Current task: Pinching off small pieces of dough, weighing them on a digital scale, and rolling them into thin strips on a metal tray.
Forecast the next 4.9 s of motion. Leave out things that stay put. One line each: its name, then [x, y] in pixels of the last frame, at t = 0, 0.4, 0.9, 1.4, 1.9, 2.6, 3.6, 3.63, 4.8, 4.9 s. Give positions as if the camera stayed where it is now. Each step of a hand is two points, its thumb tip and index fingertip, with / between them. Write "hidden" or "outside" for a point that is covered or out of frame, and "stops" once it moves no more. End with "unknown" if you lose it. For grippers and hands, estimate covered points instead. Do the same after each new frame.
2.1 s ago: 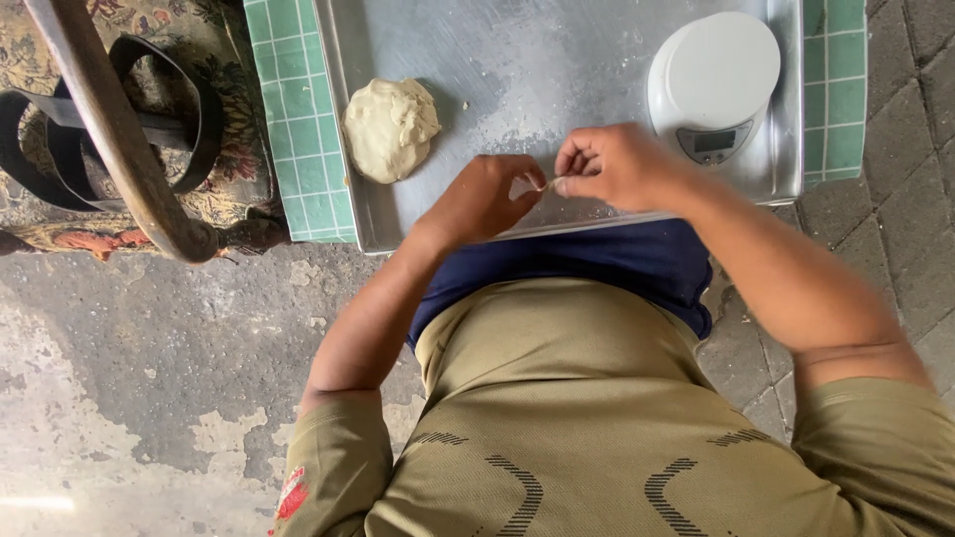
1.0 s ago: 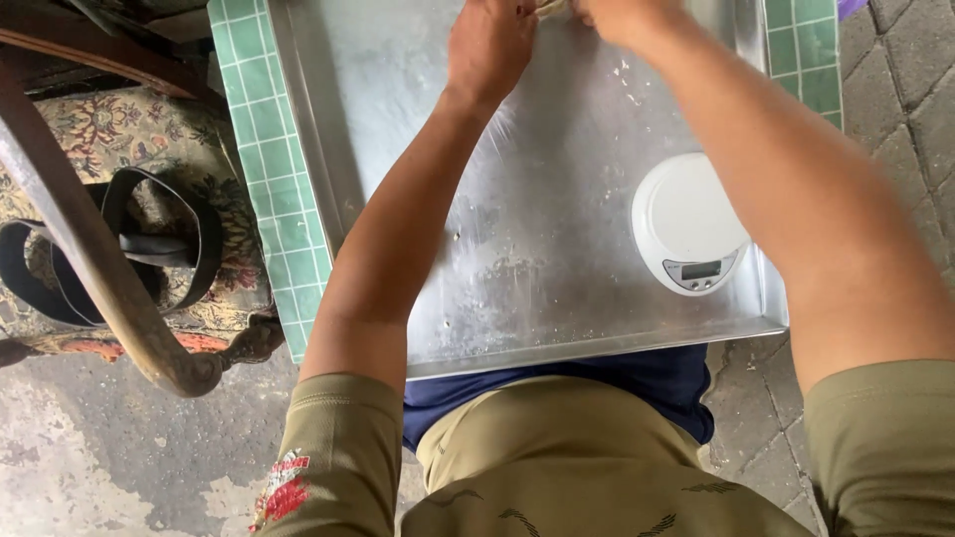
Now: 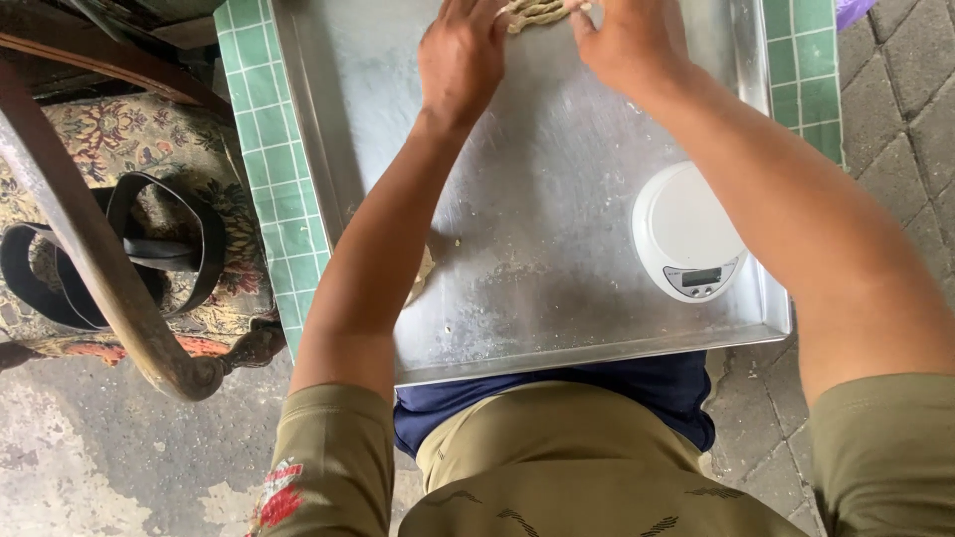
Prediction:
small piece of dough: hidden hidden hidden hidden [403, 261] [532, 310] [604, 297] [627, 289] [709, 253] [709, 253]
left hand: [493, 24]/[500, 11] [427, 212]/[411, 159] [432, 279]/[396, 237] [406, 251]/[390, 241] [412, 249]/[395, 231] [491, 320]/[474, 281] [530, 343]/[509, 303] [523, 339]/[505, 305] [425, 274]/[387, 246] [426, 275]/[388, 247]
right hand: [569, 26]/[570, 17] [542, 269]/[533, 259] [491, 387]/[488, 361] [412, 286]/[403, 255] [410, 263]/[412, 263] [537, 314]/[548, 290] [607, 292]/[608, 280] [631, 284]/[632, 275] [567, 358]/[568, 349] [540, 368]/[540, 356]

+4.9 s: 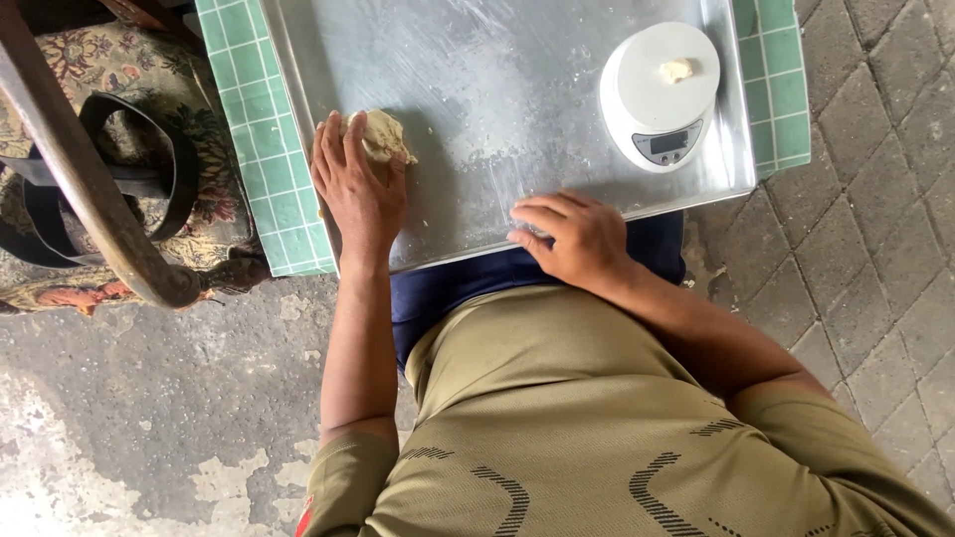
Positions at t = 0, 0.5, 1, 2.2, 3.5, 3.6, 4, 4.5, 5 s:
small piece of dough: [676, 70] [676, 70] [676, 70] [504, 179] [507, 180] [505, 182] stops
left hand: [403, 153]/[363, 118] [405, 149]/[363, 116] [409, 155]/[360, 116] [511, 182]/[511, 164] [519, 188]/[508, 157] [519, 188]/[511, 160] [509, 184]/[508, 164] [515, 186]/[511, 169] [523, 192]/[504, 149]
right hand: [519, 223]/[518, 211] [521, 215]/[524, 217] [613, 122]/[623, 87] [505, 171]/[498, 176] [506, 168]/[502, 191] [504, 170]/[498, 198] [495, 180]/[494, 197] [497, 172]/[483, 202] [504, 177]/[500, 195]

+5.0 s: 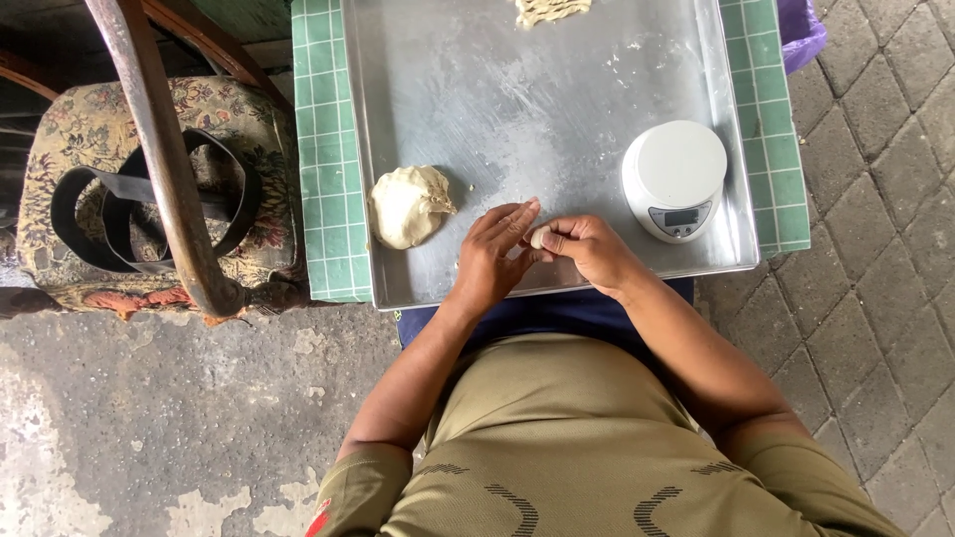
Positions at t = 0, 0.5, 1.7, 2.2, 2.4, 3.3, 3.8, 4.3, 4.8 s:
left hand: [553, 244]/[541, 206] [543, 238]/[545, 217] [553, 243]/[543, 226] [548, 240]/[538, 213] [552, 243]/[545, 215] [551, 243]/[546, 218] [545, 238]/[544, 227] [543, 236]/[546, 227] [548, 241]/[540, 208]

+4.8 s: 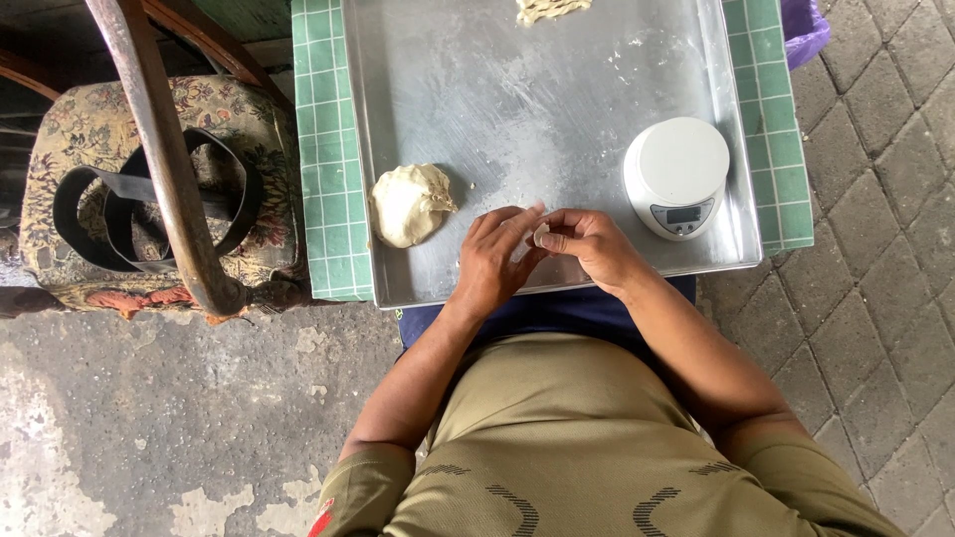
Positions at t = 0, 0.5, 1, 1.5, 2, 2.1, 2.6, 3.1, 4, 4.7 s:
small piece of dough: [539, 234] [544, 235] [537, 238] [541, 235] [537, 237] [535, 238] [544, 234] [522, 218] [541, 229] [538, 236]
left hand: [548, 240]/[541, 207] [560, 247]/[554, 214] [546, 236]/[545, 224] [556, 247]/[550, 218] [552, 239]/[544, 227] [550, 239]/[543, 228] [560, 250]/[550, 217] [532, 224]/[518, 208] [548, 235]/[544, 219] [547, 238]/[549, 220]
right hand: [537, 236]/[532, 228] [543, 226]/[537, 220] [536, 236]/[524, 227] [534, 229]/[533, 253] [552, 213]/[525, 259] [542, 226]/[519, 241] [550, 221]/[542, 220] [542, 223]/[534, 213] [547, 219]/[535, 238] [535, 227]/[527, 243]

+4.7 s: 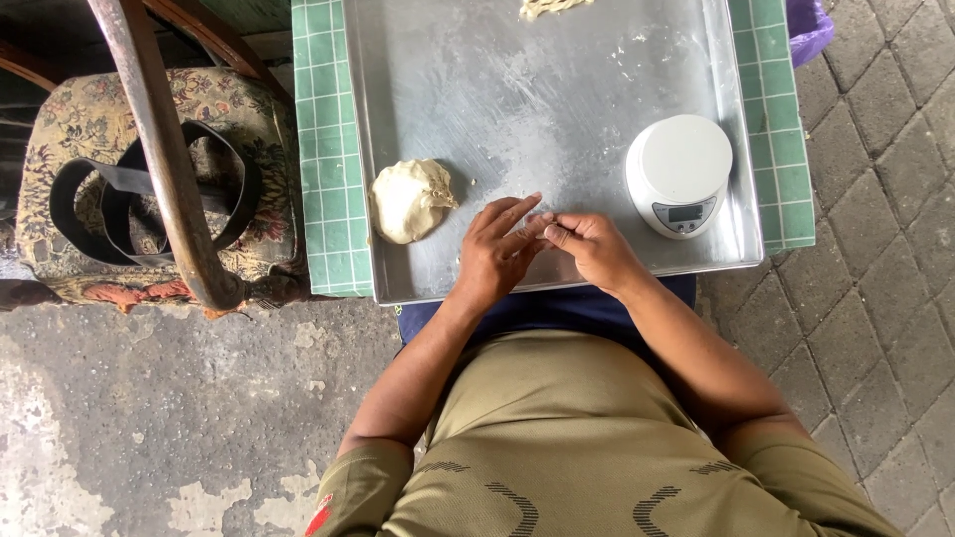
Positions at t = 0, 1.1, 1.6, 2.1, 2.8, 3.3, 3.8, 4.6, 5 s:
small piece of dough: [540, 233] hidden hidden hidden hidden [537, 144] [537, 150] [536, 161] [535, 177]
left hand: [549, 234]/[552, 216] [452, 183]/[435, 151] [456, 185]/[437, 154] [454, 180]/[436, 154] [453, 171]/[436, 151] [423, 151]/[396, 118] [539, 170]/[529, 132] [522, 211]/[518, 163] [537, 225]/[532, 179]
right hand: [538, 223]/[529, 239] [464, 118]/[493, 61] [491, 224]/[519, 166] [479, 187]/[501, 119] [483, 194]/[498, 136] [512, 45]/[531, 63] [543, 161]/[532, 125] [556, 194]/[555, 150] [564, 221]/[545, 176]

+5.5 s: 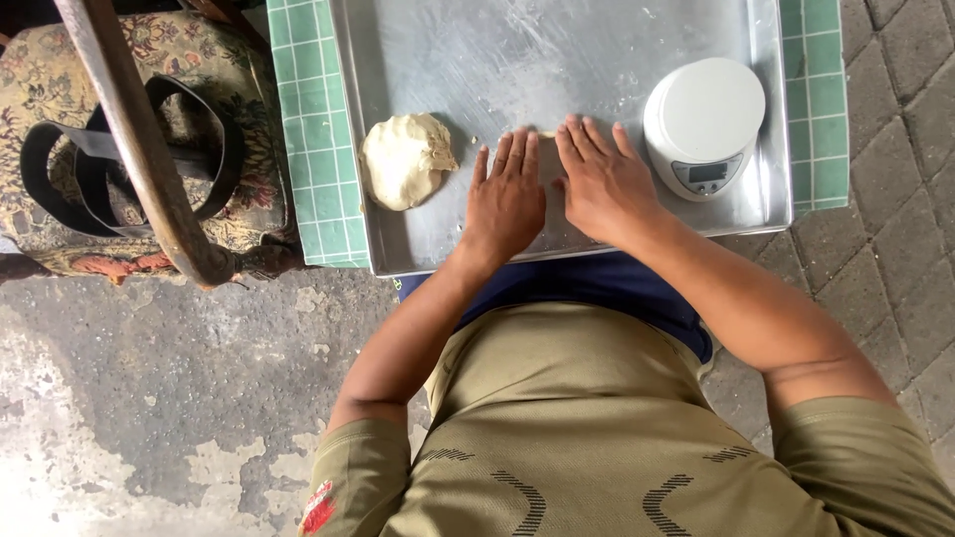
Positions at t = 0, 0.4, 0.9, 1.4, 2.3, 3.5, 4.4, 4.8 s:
small piece of dough: [548, 134] [542, 150] [553, 157] [552, 153] [555, 186] [559, 193] [568, 197] [568, 196]
left hand: [539, 190]/[532, 138] [528, 209]/[525, 161] [554, 199]/[545, 156] [552, 199]/[537, 153] [517, 221]/[509, 180] [559, 221]/[557, 187] [559, 184]/[559, 184] [563, 187]/[559, 185]
right hand: [562, 179]/[561, 130] [572, 196]/[576, 148] [575, 205]/[559, 154] [562, 196]/[565, 147] [603, 206]/[604, 166] [575, 200]/[571, 201] [567, 220]/[579, 211] [570, 222]/[577, 212]

